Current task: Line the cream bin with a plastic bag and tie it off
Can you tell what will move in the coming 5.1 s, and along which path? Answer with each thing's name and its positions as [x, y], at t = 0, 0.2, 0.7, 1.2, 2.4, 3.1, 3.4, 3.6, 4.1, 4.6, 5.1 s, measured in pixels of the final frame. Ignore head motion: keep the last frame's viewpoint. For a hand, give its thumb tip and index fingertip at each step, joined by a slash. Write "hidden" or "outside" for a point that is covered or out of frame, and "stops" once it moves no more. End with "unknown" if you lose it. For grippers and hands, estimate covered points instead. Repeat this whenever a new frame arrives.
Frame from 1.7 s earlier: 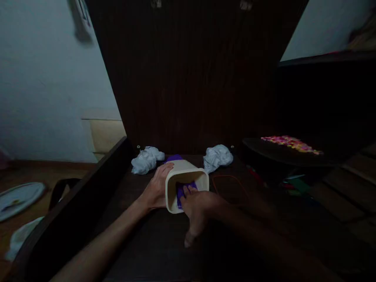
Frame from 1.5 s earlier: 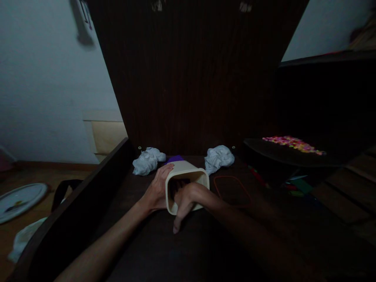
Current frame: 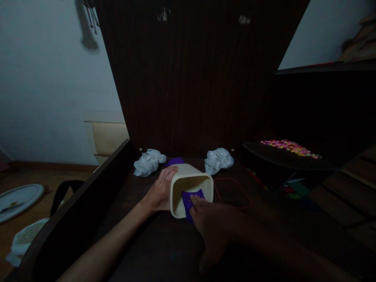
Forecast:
cream plastic bin: [190, 189] [189, 187] [187, 186] [188, 185] [189, 186] [188, 182] [187, 181] [187, 179] [186, 177] [187, 178] [185, 180]
purple cloth: [192, 203] [184, 190] [180, 204] hidden [204, 129] [179, 158] [179, 155] stops
left hand: [182, 202]/[180, 172] [182, 202]/[179, 172] [179, 203]/[176, 170] [180, 202]/[177, 172] [188, 217]/[180, 174] [187, 214]/[178, 174] unknown
right hand: [191, 241]/[183, 208] [184, 240]/[178, 205] [182, 225]/[176, 207] unknown

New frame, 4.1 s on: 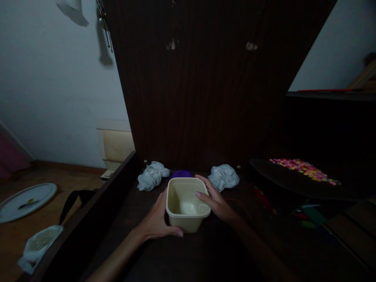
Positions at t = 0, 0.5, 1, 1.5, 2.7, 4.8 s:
white plastic bag: [152, 175] [155, 174] [156, 173] [155, 161] [180, 153] [187, 218]
left hand: [182, 237]/[174, 187] [153, 188]/[150, 179] [147, 172]/[148, 177] [147, 137]/[147, 143] [154, 141]/[157, 138] [156, 198]/[155, 206]
right hand: [195, 193]/[194, 177] [195, 193]/[193, 177] [197, 185]/[195, 172] [176, 170]/[175, 155] [197, 155]/[192, 151] [179, 214]/[177, 211]

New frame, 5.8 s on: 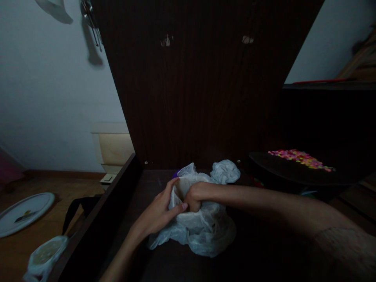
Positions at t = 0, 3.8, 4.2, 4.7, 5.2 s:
cream plastic bin: [193, 213] [189, 210] [194, 205] [197, 207] [196, 202]
left hand: [186, 205]/[180, 179] [179, 173]/[182, 174] [191, 212]/[190, 211] [189, 215]/[188, 219] [209, 230]/[202, 212]

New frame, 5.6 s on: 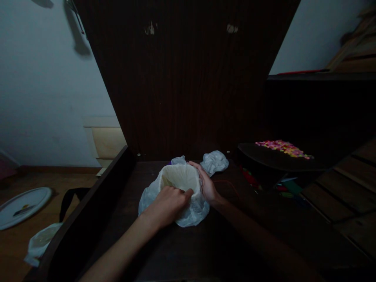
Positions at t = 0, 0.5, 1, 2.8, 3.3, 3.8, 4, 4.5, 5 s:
white plastic bag: [182, 194] [180, 195] [178, 201] [178, 201] [176, 200] [177, 200] [177, 200] [175, 201] [172, 200]
brown bin rim ring: [224, 193] [224, 193] [224, 193] [224, 193] [224, 193] [228, 195] [238, 194] [189, 171] [179, 178]
left hand: [185, 202]/[188, 197] [198, 211]/[189, 192] [179, 168]/[183, 165] [170, 177]/[173, 165] [172, 170]/[176, 162] [176, 165]/[179, 167] [175, 164]/[176, 169] [165, 157]/[170, 156] [161, 169]/[165, 163]
right hand: [198, 165]/[188, 164] [198, 163]/[184, 170] [188, 168]/[183, 164] unknown

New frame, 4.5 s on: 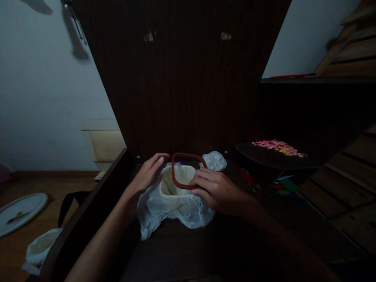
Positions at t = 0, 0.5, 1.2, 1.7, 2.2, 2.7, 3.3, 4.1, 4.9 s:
brown bin rim ring: [189, 171] [179, 178] [180, 181] [180, 180] [183, 177] [175, 170] [178, 180] stops
left hand: [165, 158]/[170, 157] [161, 170]/[165, 164] [164, 174]/[168, 167] [166, 176]/[169, 167] [163, 174]/[164, 166] [161, 168]/[157, 164] [171, 164]/[173, 162] [173, 179]/[175, 166] [175, 197]/[175, 164]
right hand: [192, 190]/[191, 191] [181, 196]/[180, 196] [192, 199]/[184, 162] [193, 199]/[186, 161] [192, 198]/[189, 160] [179, 196]/[190, 157] [190, 205]/[186, 160] stops

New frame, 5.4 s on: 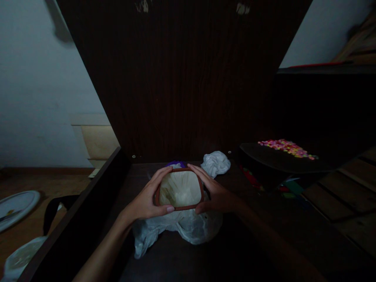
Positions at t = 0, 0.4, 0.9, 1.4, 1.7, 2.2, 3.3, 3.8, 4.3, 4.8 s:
brown bin rim ring: [180, 189] [179, 188] [180, 189] [180, 189] [179, 189] [179, 189] [180, 188] [181, 188] [180, 187] [185, 179]
left hand: [174, 211]/[175, 170] [174, 210]/[174, 169] [175, 212]/[174, 171] [175, 219]/[175, 171] [176, 216]/[175, 171] [174, 220]/[171, 169] [177, 216]/[171, 172] [177, 218]/[165, 166] [177, 217]/[164, 166] [164, 224]/[159, 162]
right hand: [195, 217]/[187, 165] [191, 217]/[188, 166] [192, 217]/[189, 167] [198, 207]/[188, 167] [197, 198]/[188, 167] [196, 204]/[187, 167] [198, 196]/[196, 175] [189, 212]/[187, 164] [189, 211]/[184, 171] [200, 208]/[189, 165]

